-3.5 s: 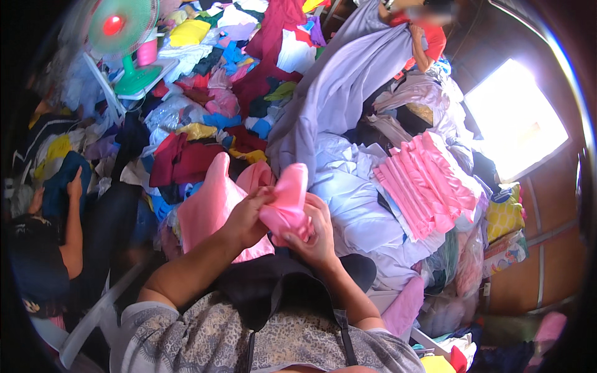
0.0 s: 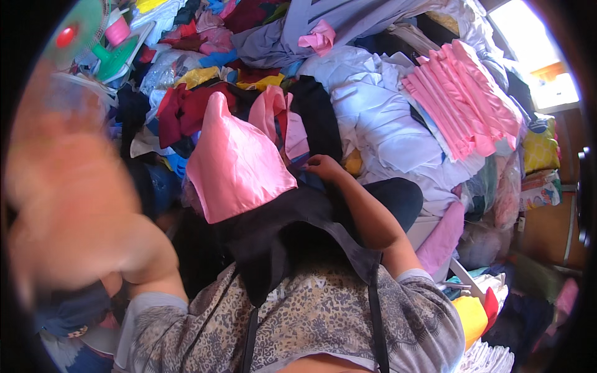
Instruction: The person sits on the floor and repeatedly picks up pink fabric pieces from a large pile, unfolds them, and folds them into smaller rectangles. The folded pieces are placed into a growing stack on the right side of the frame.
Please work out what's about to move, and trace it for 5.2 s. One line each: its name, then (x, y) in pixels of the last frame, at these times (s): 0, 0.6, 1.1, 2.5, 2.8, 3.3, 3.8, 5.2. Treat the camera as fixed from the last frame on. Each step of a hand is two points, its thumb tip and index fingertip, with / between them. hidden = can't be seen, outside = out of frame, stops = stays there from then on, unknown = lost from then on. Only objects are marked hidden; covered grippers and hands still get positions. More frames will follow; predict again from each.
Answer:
pink satin piece: (296, 136) (296, 135) (303, 123) (359, 178) (320, 127) (224, 121) (234, 163) (235, 169)
pink satin piece: (268, 109) (268, 109) (268, 109) (268, 109) (268, 109) (268, 109) (268, 109) (292, 89)
left hand: (111, 142)/(102, 85) (240, 183)/(211, 158) (236, 183)/(208, 158) (356, 169)/(355, 153) (266, 98)/(268, 93) (158, 182)/(164, 174) (201, 224)/(204, 219) (291, 86)/(289, 84)
right hand: (307, 170)/(309, 163) (285, 160)/(285, 158) (315, 144)/(316, 142) (389, 156)/(380, 154) (392, 96)/(387, 89) (314, 125)/(309, 122) (303, 190)/(298, 189) (339, 188)/(339, 183)

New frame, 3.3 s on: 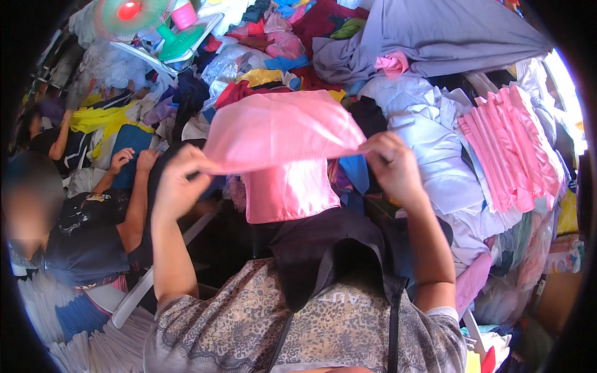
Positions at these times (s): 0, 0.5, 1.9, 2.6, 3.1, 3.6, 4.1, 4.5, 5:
pink satin piece: (285, 131) (285, 171) (284, 177) (284, 177) (284, 177) (284, 177) (284, 177) hidden hidden
pink satin piece: (325, 124) (325, 124) (351, 111) (382, 141) (336, 107) (303, 76) (270, 122) (282, 170) (281, 173)
left hand: (208, 174)/(216, 168) (239, 221)/(243, 217) (353, 106)/(351, 104) (395, 108)/(396, 108) (365, 80)/(367, 80) (257, 4)/(258, 4) (191, 162)/(191, 158) (225, 236)/(227, 231) (274, 192)/(257, 164)
right hand: (369, 154)/(366, 150) (345, 212)/(341, 209) (379, 217)/(380, 212) (385, 162)/(398, 141) (356, 128)/(357, 90) (353, 110)/(351, 105) (352, 144)/(350, 138) (351, 194)/(346, 191) (329, 187)/(323, 181)

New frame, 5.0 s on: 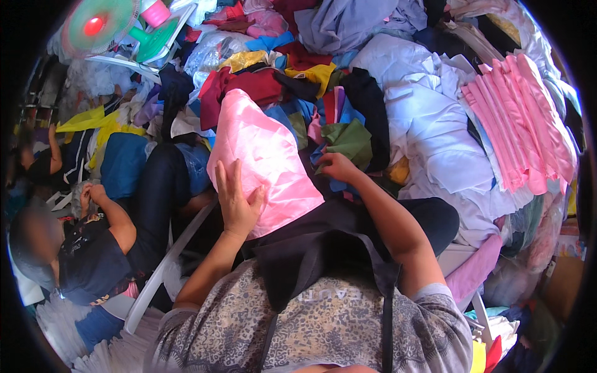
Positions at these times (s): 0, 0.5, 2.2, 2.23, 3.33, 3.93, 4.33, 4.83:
pink satin piece: hidden hidden (351, 146) (351, 146) (351, 146) (357, 140) (353, 140) (370, 144)
olive green cloth: (347, 143) (376, 138) (387, 136) stops
right hand: (323, 171)/(317, 164) (366, 155)/(377, 148) (352, 158)/(358, 154) (352, 157)/(358, 154) (354, 159)/(357, 154) (366, 147)/(367, 145) (366, 147)/(369, 147) (396, 144)/(392, 141)

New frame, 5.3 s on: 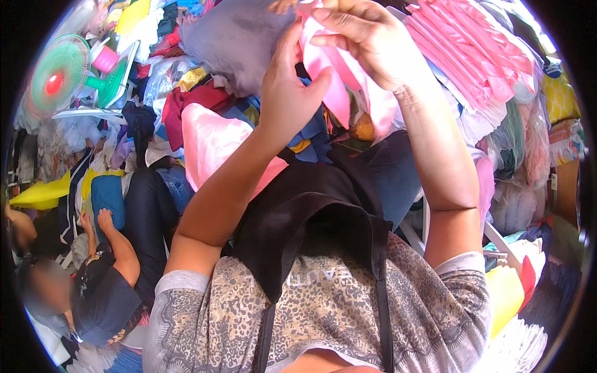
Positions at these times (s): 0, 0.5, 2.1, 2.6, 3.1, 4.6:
pink satin piece: (343, 75) (253, 46) (227, 161) stops
left hand: (327, 71)/(294, 26) (161, 61)/(161, 55) unknown
right hand: (317, 19)/(308, 11) outside (349, 134)/(351, 137) (346, 138)/(346, 141) (345, 141)/(344, 143) (429, 53)/(420, 38)

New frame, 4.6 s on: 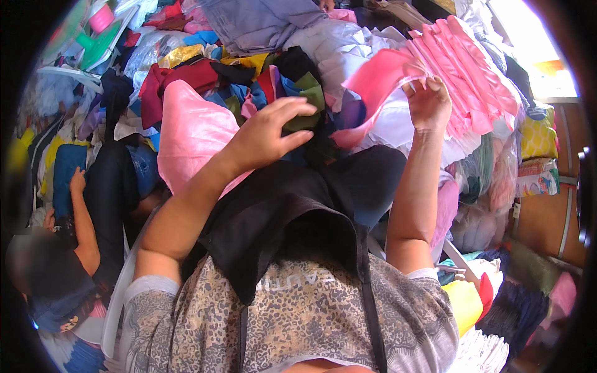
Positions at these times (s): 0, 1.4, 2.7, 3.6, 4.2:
pink satin piece: (378, 86) (161, 70) (205, 150) stops
pink satin piece: (248, 108) (248, 108) (248, 108) (245, 111) (267, 133)
right hand: (430, 80)/(424, 65) (421, 26)/outside (265, 127)/(265, 119) (239, 129)/(239, 128) (275, 146)/(279, 147)

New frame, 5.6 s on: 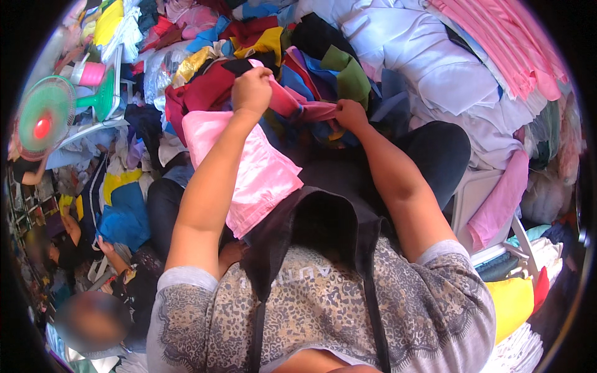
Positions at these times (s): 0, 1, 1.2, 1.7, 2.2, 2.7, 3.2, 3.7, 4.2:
pink satin piece: (294, 103) (242, 79) (213, 79) (200, 164) (131, 132) (231, 173) (244, 167) stops
pink satin piece: hidden (317, 130) (317, 130) (317, 130) (317, 130) (317, 130) (317, 130) (295, 100) (324, 118)
left hand: (266, 74)/(268, 71) (147, 69)/(144, 41) (134, 134)/(110, 88) (142, 230)/(114, 201) (86, 206)/(78, 198) (219, 240)/(217, 240) (248, 192)/(220, 176) (254, 192)/(224, 175) (253, 187)/(225, 169)
right hand: (337, 112)/(336, 110) (266, 72)/(260, 28) (286, 91)/(284, 77) (291, 84)/(295, 79) (164, 57)/(165, 47) (288, 179)/(280, 175) (297, 128)/(297, 124) (296, 111)/(298, 106) (332, 107)/(333, 103)

